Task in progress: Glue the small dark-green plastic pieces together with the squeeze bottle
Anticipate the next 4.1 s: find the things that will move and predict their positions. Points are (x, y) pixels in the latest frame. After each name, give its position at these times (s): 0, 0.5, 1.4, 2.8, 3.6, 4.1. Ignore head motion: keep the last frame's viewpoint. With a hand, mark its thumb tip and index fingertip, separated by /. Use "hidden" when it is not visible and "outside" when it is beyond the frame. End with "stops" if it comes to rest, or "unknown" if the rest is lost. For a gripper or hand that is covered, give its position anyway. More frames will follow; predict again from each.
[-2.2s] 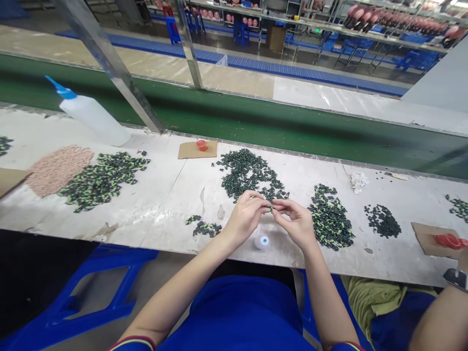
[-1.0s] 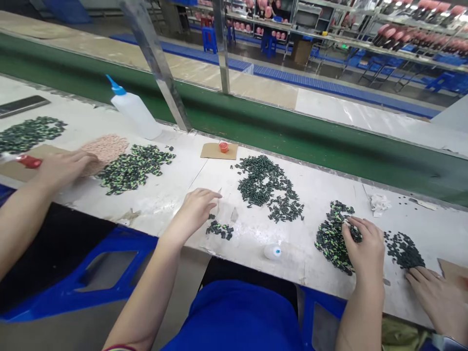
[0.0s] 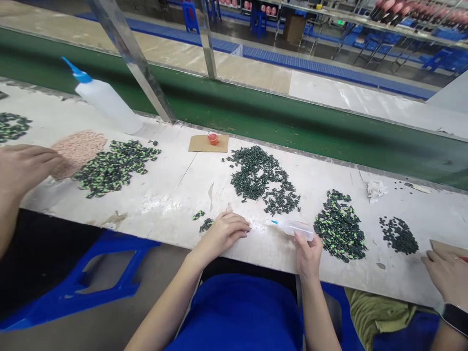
small clear glue bottle with blue tip: (295, 229) (277, 229) (275, 228) (298, 228) (297, 232) (297, 232)
left hand: (247, 231)/(251, 231) (245, 228)/(250, 219) (246, 227)/(250, 221) (259, 213)/(261, 214) (264, 234)/(264, 238) (247, 229)/(250, 228)
right hand: (296, 230)/(295, 228) (277, 226)/(277, 230) (275, 225)/(274, 231) (289, 234)/(304, 226) (263, 235)/(261, 235) (263, 232)/(255, 228)

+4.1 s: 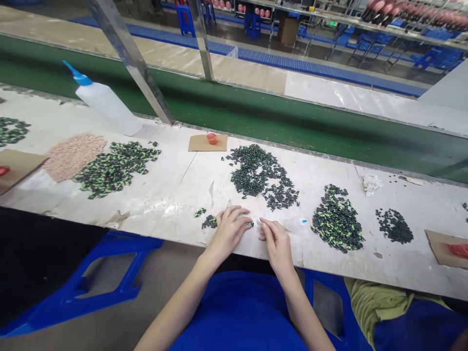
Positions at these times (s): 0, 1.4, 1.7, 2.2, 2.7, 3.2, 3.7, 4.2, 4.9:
small clear glue bottle with blue tip: (296, 224) (296, 224) (296, 224) (296, 224) (296, 224) (296, 224) (296, 223) (298, 227) (284, 224)
small dark-green and lime plastic piece: (251, 224) (260, 229) (262, 229) (263, 236) (274, 244) (347, 206) hidden hidden hidden
small dark-green and lime plastic piece: (202, 211) (202, 211) (202, 211) (202, 211) (202, 211) (202, 211) (205, 209) (250, 221) (254, 221)
left hand: (248, 224)/(251, 223) (258, 231)/(260, 230) (257, 232)/(262, 232) (255, 229)/(266, 232) (267, 238)/(274, 242) (202, 203)/(208, 199) (203, 208)/(207, 211) (250, 220)/(252, 221) (252, 221)/(254, 214)
right hand: (264, 225)/(256, 222) (263, 234)/(260, 231) (262, 235)/(264, 226) (263, 237)/(268, 226) (273, 247)/(270, 238) (343, 210)/(344, 205) (293, 234)/(297, 221) (294, 232)/(296, 223) (284, 221)/(283, 227)

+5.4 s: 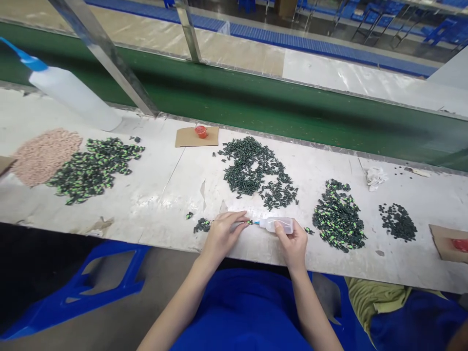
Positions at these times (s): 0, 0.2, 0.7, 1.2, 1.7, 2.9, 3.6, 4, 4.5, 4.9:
small clear glue bottle with blue tip: (277, 225) (276, 225) (278, 225) (278, 226) (295, 222) (298, 217) stops
small dark-green and lime plastic piece: (249, 222) (249, 222) (249, 222) (250, 222) (250, 223) (251, 222) (259, 228) (265, 231) stops
left hand: (247, 221)/(249, 214) (247, 221)/(249, 214) (246, 222)/(249, 215) (246, 222)/(249, 214) (248, 222)/(251, 213) (246, 223)/(250, 221) (253, 227)/(260, 229) (261, 234)/(263, 230) (262, 235)/(265, 232) (261, 231)/(268, 231)
right hand: (275, 222)/(276, 227) (275, 222)/(275, 227) (276, 221)/(277, 229) (276, 222)/(277, 230) (285, 227)/(300, 227) (260, 224)/(256, 222) (262, 229)/(260, 227) (268, 235)/(266, 234) (270, 240)/(265, 240) (267, 235)/(273, 221)

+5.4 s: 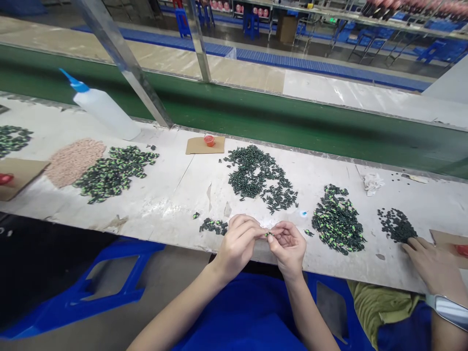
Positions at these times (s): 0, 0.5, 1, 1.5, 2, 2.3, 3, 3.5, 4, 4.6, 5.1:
small clear glue bottle with blue tip: (297, 217) (297, 217) (297, 217) (303, 219) (280, 225) (276, 228) (275, 227) (276, 227) (275, 228) (295, 224) (297, 224)
small dark-green and lime plastic piece: (196, 215) (196, 215) (196, 213) (231, 217) (250, 224) stops
left hand: (260, 230)/(270, 234) (267, 235)/(276, 236) (197, 211)/(198, 208) (229, 218)/(231, 218) (246, 226)/(251, 217) (246, 225)/(250, 217) (247, 226)/(250, 217) (246, 225)/(250, 219) (245, 226)/(249, 220) (250, 225)/(252, 219) (270, 212)/(276, 216)
right hand: (266, 234)/(274, 226) (269, 238)/(271, 231) (312, 225)/(326, 216) (292, 224)/(302, 220) (279, 225)/(279, 227) (275, 227)/(278, 234) (273, 226)/(276, 234) (275, 225)/(279, 236) (274, 226)/(278, 236) (287, 229)/(299, 227) (284, 227)/(297, 217)

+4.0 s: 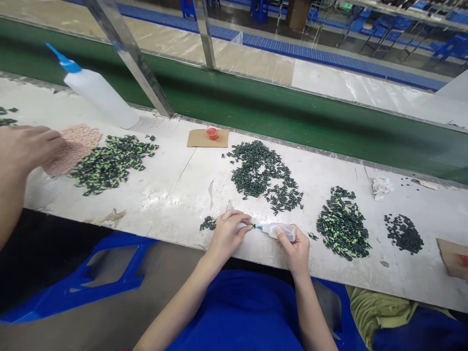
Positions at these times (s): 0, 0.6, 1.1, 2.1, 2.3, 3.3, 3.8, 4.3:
small clear glue bottle with blue tip: (280, 232) (301, 229) stops
small dark-green and lime plastic piece: (253, 225) (254, 225) (254, 225) (255, 225) (258, 227) (266, 239) (271, 244) (275, 255)
left hand: (248, 226)/(252, 220) (252, 226)/(254, 220) (274, 213)/(280, 217) (250, 224)/(257, 224) (252, 225)/(259, 225) (263, 239)/(267, 238) (261, 235)/(274, 238) (261, 244)/(273, 247)
right hand: (278, 229)/(282, 240) (292, 234)/(303, 232) (288, 230)/(302, 220) (263, 228)/(260, 226) (262, 228)/(259, 226) (270, 240)/(268, 231) (270, 242)/(274, 231) (270, 247)/(277, 236)

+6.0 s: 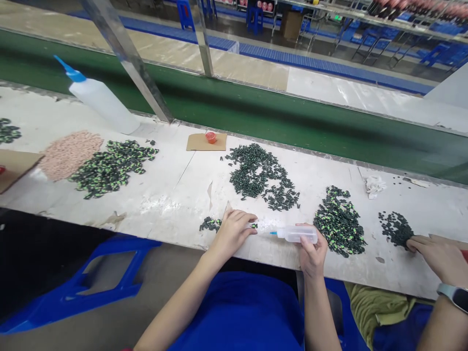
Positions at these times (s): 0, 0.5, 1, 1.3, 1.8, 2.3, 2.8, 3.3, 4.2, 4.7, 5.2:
small clear glue bottle with blue tip: (297, 234) (283, 224) (280, 223) (280, 223) (282, 223) (281, 223) (294, 222) stops
small dark-green and lime plastic piece: (254, 225) (255, 225) (255, 226) (256, 225) (255, 225) (255, 225) (255, 225) (254, 226) (259, 226) (262, 228) (266, 239)
left hand: (255, 226)/(257, 222) (253, 226)/(254, 223) (253, 226)/(254, 223) (253, 227)/(254, 223) (253, 227)/(253, 223) (252, 227)/(253, 223) (253, 222)/(254, 219) (243, 202)/(247, 205) (254, 226)/(259, 225) (258, 231)/(263, 229) (262, 244)/(268, 244)
right hand: (301, 234)/(296, 229) (286, 219)/(283, 227) (282, 218)/(281, 228) (283, 218)/(281, 227) (284, 218)/(283, 228) (283, 219)/(283, 229) (289, 230)/(304, 229) (288, 249)/(313, 251) (264, 228)/(260, 225) (265, 235)/(261, 232) (267, 243)/(269, 236)

